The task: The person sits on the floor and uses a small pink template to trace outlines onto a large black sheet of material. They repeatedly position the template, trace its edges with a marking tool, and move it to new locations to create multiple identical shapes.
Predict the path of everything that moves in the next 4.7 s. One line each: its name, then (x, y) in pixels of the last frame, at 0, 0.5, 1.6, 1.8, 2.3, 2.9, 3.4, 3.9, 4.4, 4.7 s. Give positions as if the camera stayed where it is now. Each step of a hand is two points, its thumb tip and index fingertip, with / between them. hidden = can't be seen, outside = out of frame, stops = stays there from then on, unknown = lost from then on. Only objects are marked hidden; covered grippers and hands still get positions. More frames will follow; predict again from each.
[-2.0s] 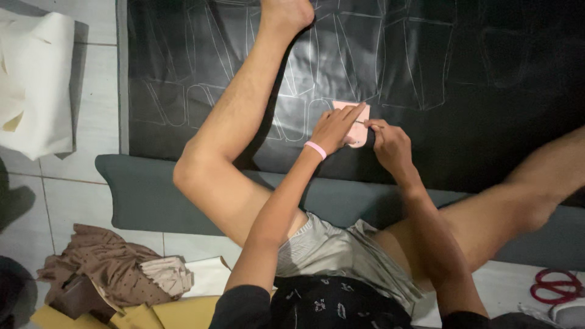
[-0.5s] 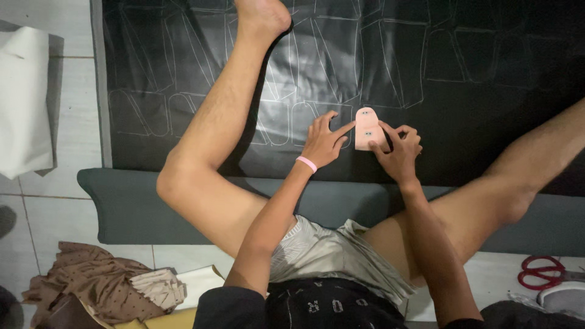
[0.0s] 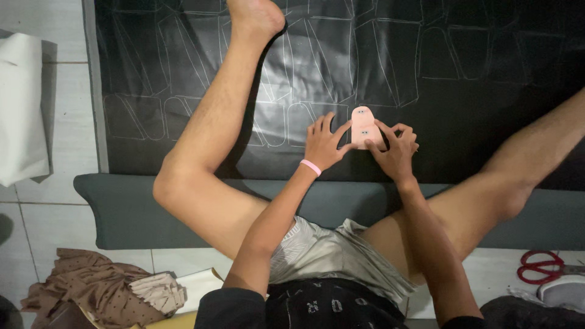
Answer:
small pink template: (366, 130) (367, 128) (366, 133) (366, 132) (366, 130) (365, 130) (363, 130) (357, 124) (399, 138) (394, 134)
thin marking pen: hidden hidden (387, 148) (373, 155) (381, 139) (372, 132) (367, 113) hidden hidden hidden
left hand: (353, 145)/(351, 122) (369, 143)/(373, 131) (362, 147)/(372, 138) (355, 145)/(368, 140) (351, 149)/(367, 141) (348, 149)/(364, 142) (354, 145)/(365, 139) (348, 135)/(331, 116) (379, 155)/(374, 138) (368, 147)/(372, 132)
right hand: (367, 143)/(378, 122) (410, 115)/(405, 111) (400, 157)/(392, 151) (389, 164)/(381, 158) (397, 150)/(389, 141) (386, 131)/(376, 129) (379, 116)/(371, 114) (399, 113)/(398, 108) (406, 152)/(428, 132) (396, 153)/(414, 128)

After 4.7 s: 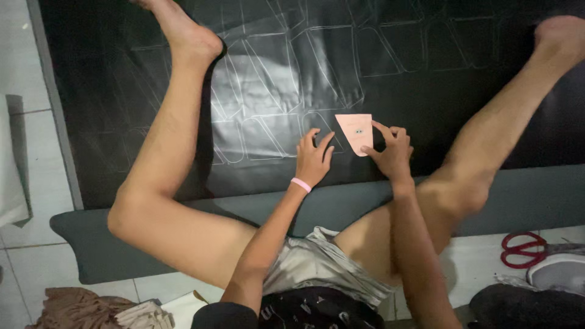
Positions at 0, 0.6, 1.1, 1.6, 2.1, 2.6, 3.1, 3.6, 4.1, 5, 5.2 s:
thin marking pen: hidden hidden hidden hidden hidden hidden hidden (368, 107) (365, 152) (363, 146) (361, 147)
left hand: (332, 149)/(332, 133) (335, 150)/(334, 129) (336, 150)/(334, 129) (363, 143)/(359, 127) (384, 146)/(375, 127) (383, 141)/(377, 122) (375, 155)/(377, 144) (370, 144)/(363, 139) (350, 145)/(351, 140) (351, 147)/(349, 115) (351, 147)/(348, 113)
right hand: (362, 150)/(375, 124) (357, 147)/(368, 121) (357, 147)/(367, 122) (377, 123)/(391, 104) (358, 150)/(355, 149) (350, 139)/(357, 140) (347, 130)/(340, 119) (378, 106)/(370, 105) (378, 162)/(368, 154) (378, 148)/(368, 143) (377, 149)/(366, 146)

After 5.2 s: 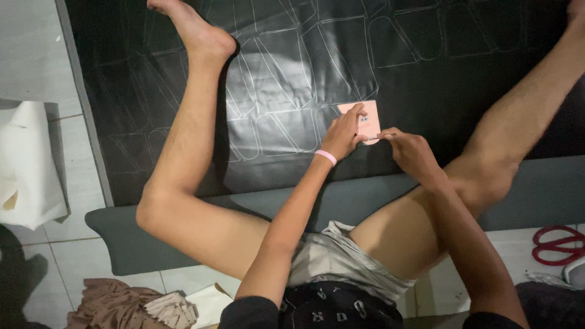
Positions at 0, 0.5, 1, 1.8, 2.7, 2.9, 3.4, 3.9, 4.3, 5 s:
small pink template: (364, 120) (363, 122) (364, 113) (396, 93) (393, 94) (394, 94) stops
thin marking pen: (376, 139) (373, 119) (383, 107) hidden hidden hidden hidden hidden (415, 93) (414, 98)
left hand: (366, 139)/(362, 105) (365, 139)/(359, 103) (366, 132)/(372, 106) (385, 87)/(374, 68) (373, 107)/(377, 96) (375, 106)/(379, 94) (393, 106)/(399, 93) (421, 112)/(417, 98) (401, 107)/(401, 100) (389, 111)/(390, 107)
right hand: (392, 141)/(382, 138) (387, 121)/(379, 119) (402, 104)/(389, 105) (401, 100)/(423, 73) (396, 112)/(406, 86) (396, 110)/(407, 83) (450, 56)/(437, 53) (405, 102)/(398, 101) (431, 100)/(421, 98) (434, 102)/(426, 97)

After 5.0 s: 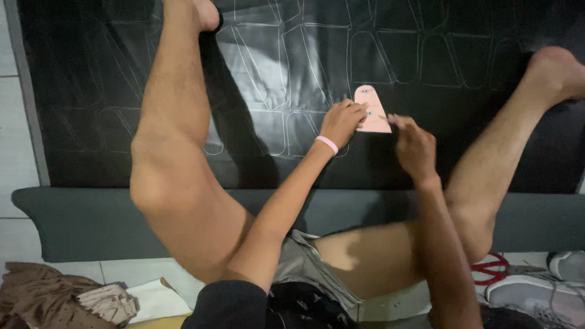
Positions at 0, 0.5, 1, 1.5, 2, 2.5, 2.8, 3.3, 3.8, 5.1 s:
small pink template: (370, 111) (369, 110) (367, 109) (366, 104) (413, 100) (413, 100) (413, 100) (404, 108) (393, 115) (393, 119)
thin marking pen: (385, 117) (374, 113) (372, 90) (404, 93) hidden hidden hidden hidden hidden hidden
left hand: (361, 124)/(362, 121) (359, 123)/(360, 121) (359, 119)/(370, 112) (361, 103)/(366, 86) (409, 127)/(388, 101) (399, 154)/(388, 130) (379, 141)/(380, 127) (371, 128)/(373, 112) (368, 134)/(377, 116) (396, 139)/(401, 126)
right hand: (402, 124)/(395, 118) (391, 113)/(381, 113) (386, 91)/(376, 88) (426, 90)/(413, 88) (510, 194)/(501, 172) outside (500, 141)/(524, 130) (404, 131)/(421, 101) (398, 143)/(410, 119) (411, 135)/(405, 133)

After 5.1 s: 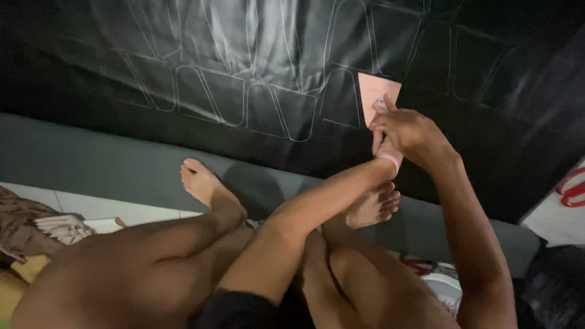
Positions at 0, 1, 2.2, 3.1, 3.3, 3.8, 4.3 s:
small pink template: (378, 100) (376, 99) (378, 100) (341, 73) (334, 76) stops
thin marking pen: hidden (406, 91) (385, 125) hidden hidden (337, 122) hidden
left hand: (376, 122)/(385, 108) (379, 116)/(383, 109) (368, 120)/(393, 79) (352, 73)/(329, 60) (284, 46)/(263, 37) (149, 90)/(122, 65) (238, 99)/(235, 86)
right hand: (382, 131)/(376, 127) (424, 108)/(414, 95) (402, 129)/(393, 126) (440, 140)/(430, 142) (420, 144)/(414, 141) (347, 132)/(346, 123) (291, 135)/(289, 112)

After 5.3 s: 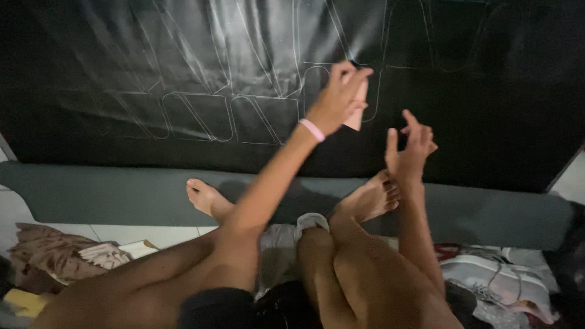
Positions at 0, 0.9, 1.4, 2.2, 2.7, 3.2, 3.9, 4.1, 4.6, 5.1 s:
small pink template: (355, 102) (399, 100) stops
thin marking pen: hidden hidden hidden hidden (426, 129) (434, 124) (405, 102) (408, 77) stops
left hand: (366, 105)/(370, 68) (364, 106)/(379, 92) (376, 119)/(380, 92) (387, 115)/(402, 100) (393, 110)/(400, 100) (383, 111)/(394, 102) (380, 113)/(391, 106) (382, 112)/(392, 104) (394, 101)/(418, 85) (394, 104)/(413, 90)
right hand: (388, 133)/(403, 112) (389, 116)/(414, 90) (390, 116)/(414, 91) (400, 112)/(398, 106) (437, 139)/(429, 133) (441, 136)/(433, 131) (428, 104)/(416, 103) (434, 86)/(421, 85) (430, 83)/(417, 81) (422, 83)/(411, 80)

